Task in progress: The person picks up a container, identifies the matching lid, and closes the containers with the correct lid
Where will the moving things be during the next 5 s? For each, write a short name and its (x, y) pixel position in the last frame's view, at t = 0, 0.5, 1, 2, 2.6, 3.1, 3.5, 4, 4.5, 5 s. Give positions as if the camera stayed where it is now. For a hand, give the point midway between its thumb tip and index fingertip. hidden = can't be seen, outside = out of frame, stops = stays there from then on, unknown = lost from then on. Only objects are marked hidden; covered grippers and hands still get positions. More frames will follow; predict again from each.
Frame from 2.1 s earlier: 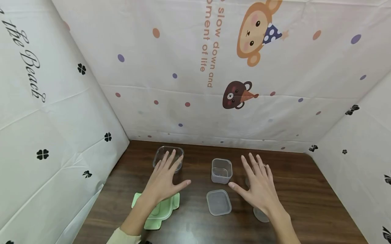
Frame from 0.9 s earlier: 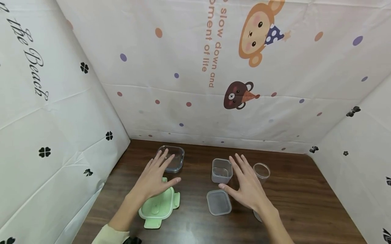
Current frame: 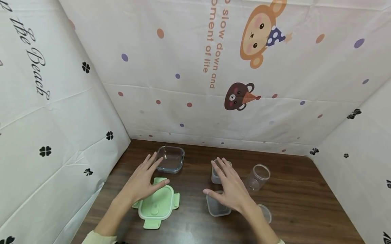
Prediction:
left hand: (165, 170) (163, 171) (158, 170) (152, 168) (144, 184) (140, 193) (139, 196) (137, 199) stops

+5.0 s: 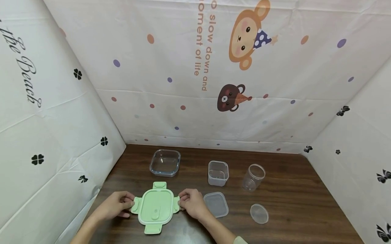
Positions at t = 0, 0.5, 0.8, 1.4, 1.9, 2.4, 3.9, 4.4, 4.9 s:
green lid with locking flaps: (156, 206) (157, 202) (158, 199) (160, 195) (161, 194) (162, 194) (162, 191) stops
left hand: (134, 204) (135, 200) (137, 198) (138, 196) (139, 196) (139, 195) (139, 191) stops
right hand: (179, 203) (179, 200) (180, 199) (183, 197) (183, 195) (183, 194) stops

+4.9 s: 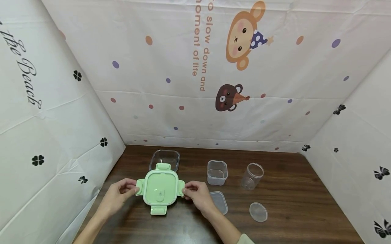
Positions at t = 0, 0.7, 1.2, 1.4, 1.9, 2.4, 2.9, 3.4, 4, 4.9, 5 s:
green lid with locking flaps: (161, 188) (160, 185) (162, 184) (163, 183) (163, 181) (163, 179) (163, 184) (163, 184) (163, 186) stops
right hand: (182, 191) (183, 190) (186, 185) (186, 183) (186, 181) (187, 178) (187, 178) (187, 179) (186, 182) (184, 186) (184, 187)

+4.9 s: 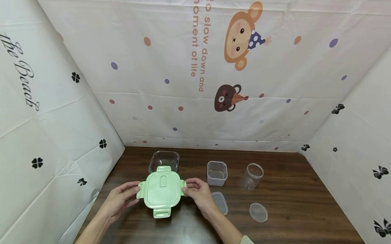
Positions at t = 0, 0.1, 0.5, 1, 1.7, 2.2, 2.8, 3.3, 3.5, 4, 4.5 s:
green lid with locking flaps: (162, 190) (162, 190) (162, 187) (162, 182) (162, 178) (163, 176) (164, 171) (164, 169) (164, 169) (164, 167) (164, 166)
left hand: (139, 187) (139, 186) (139, 182) (139, 177) (140, 173) (141, 172) (142, 168) (145, 167) (146, 167) (147, 165) (146, 163)
right hand: (184, 187) (184, 188) (183, 186) (183, 181) (182, 179) (183, 177) (183, 172) (182, 171) stops

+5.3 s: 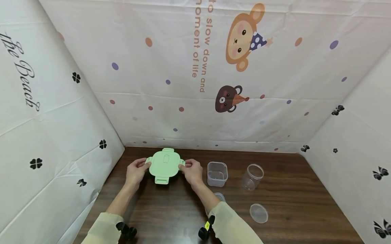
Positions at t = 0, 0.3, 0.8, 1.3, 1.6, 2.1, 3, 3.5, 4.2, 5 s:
green lid with locking flaps: (165, 164) (164, 164) (164, 164) (164, 164) (165, 164) (165, 165) (164, 167) (164, 169) (164, 170) (164, 172)
square glass container: (166, 154) (166, 154) (166, 154) (166, 154) (166, 154) (166, 154) (166, 154) (171, 181) (171, 182) (170, 185)
left hand: (148, 162) (147, 161) (147, 162) (146, 161) (147, 161) (148, 163) (148, 167) stops

